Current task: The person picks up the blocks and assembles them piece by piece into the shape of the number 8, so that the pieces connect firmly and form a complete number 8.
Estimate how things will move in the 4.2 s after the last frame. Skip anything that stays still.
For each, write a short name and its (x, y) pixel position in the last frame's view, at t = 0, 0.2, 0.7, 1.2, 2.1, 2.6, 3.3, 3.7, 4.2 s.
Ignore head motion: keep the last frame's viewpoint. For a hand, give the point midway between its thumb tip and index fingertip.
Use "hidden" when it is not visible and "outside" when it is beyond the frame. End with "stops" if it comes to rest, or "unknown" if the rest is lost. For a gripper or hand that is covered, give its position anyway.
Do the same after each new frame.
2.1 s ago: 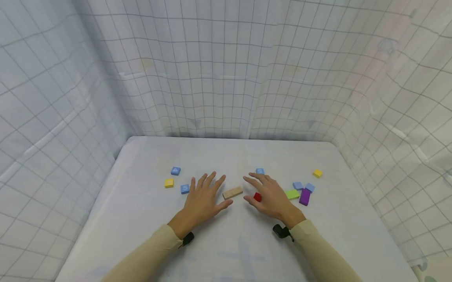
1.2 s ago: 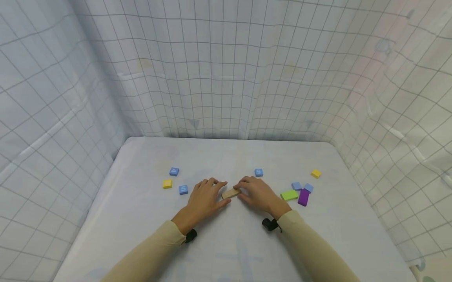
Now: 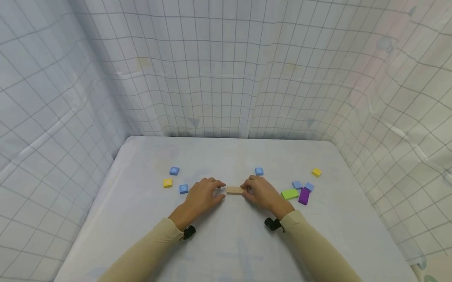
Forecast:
left hand: (218, 192) (219, 192) (221, 196) (222, 196) (220, 195) (207, 186) (182, 187) (180, 188) (179, 189)

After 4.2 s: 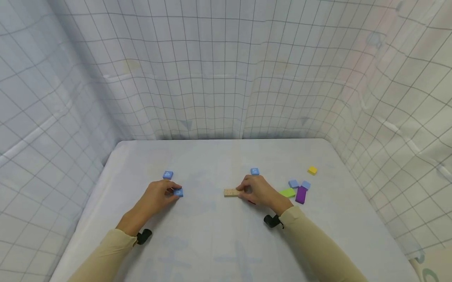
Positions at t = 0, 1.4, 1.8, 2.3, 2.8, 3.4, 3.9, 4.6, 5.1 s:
blue square block: (178, 192) (193, 191) (200, 190) (207, 190) (211, 189) (215, 188) (218, 187) stops
left hand: (173, 193) (188, 193) (194, 191) (201, 191) (205, 189) (209, 188) (212, 187) stops

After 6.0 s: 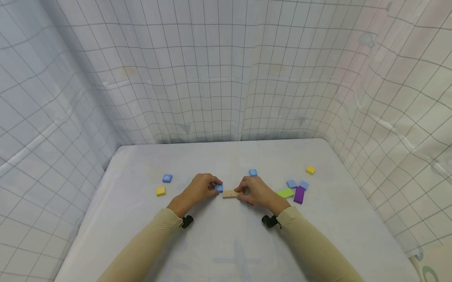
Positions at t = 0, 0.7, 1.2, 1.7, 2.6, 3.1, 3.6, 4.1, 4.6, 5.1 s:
blue square block: (167, 179) (167, 179) (167, 179) (167, 179) (167, 178) (169, 178) (172, 180) (177, 183) (184, 186) (190, 189)
left hand: (213, 188) (208, 185) (191, 182) (173, 181) (164, 179) (165, 179) (168, 181) (173, 184) (180, 187) (186, 191)

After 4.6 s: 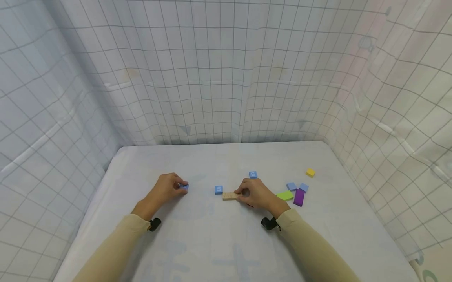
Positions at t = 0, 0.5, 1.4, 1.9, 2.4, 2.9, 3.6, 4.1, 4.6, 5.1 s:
blue square block: (184, 186) (189, 190) (199, 198) (203, 201) (207, 203) (212, 203) (216, 204) stops
left hand: (180, 188) (186, 192) (195, 199) (199, 202) (203, 204) (207, 205) (211, 205) stops

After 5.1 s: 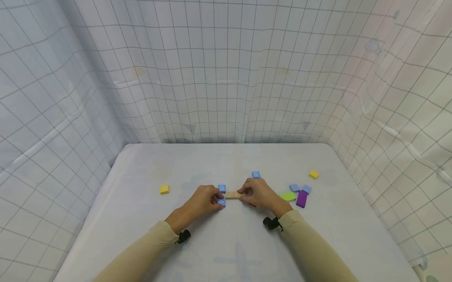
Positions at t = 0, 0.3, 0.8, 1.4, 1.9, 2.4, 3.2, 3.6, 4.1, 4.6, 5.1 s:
blue square block: (256, 175) (256, 175) (256, 175) (256, 175) (256, 175) (256, 175) (256, 175) (256, 175) (255, 178) (252, 183) (250, 185)
right hand: (232, 196) (232, 196) (232, 196) (232, 195) (231, 194) (232, 194) (249, 178) (249, 177) (248, 180) (247, 185) (245, 188)

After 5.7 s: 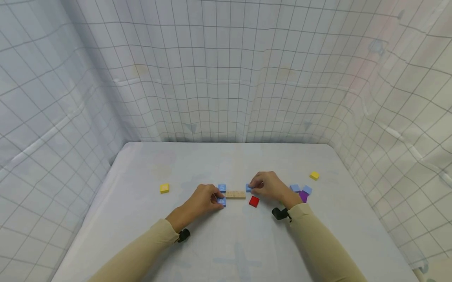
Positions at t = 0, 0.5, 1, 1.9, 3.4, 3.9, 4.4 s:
right hand: (244, 190) (242, 191) (242, 191) (242, 192) (246, 204) stops

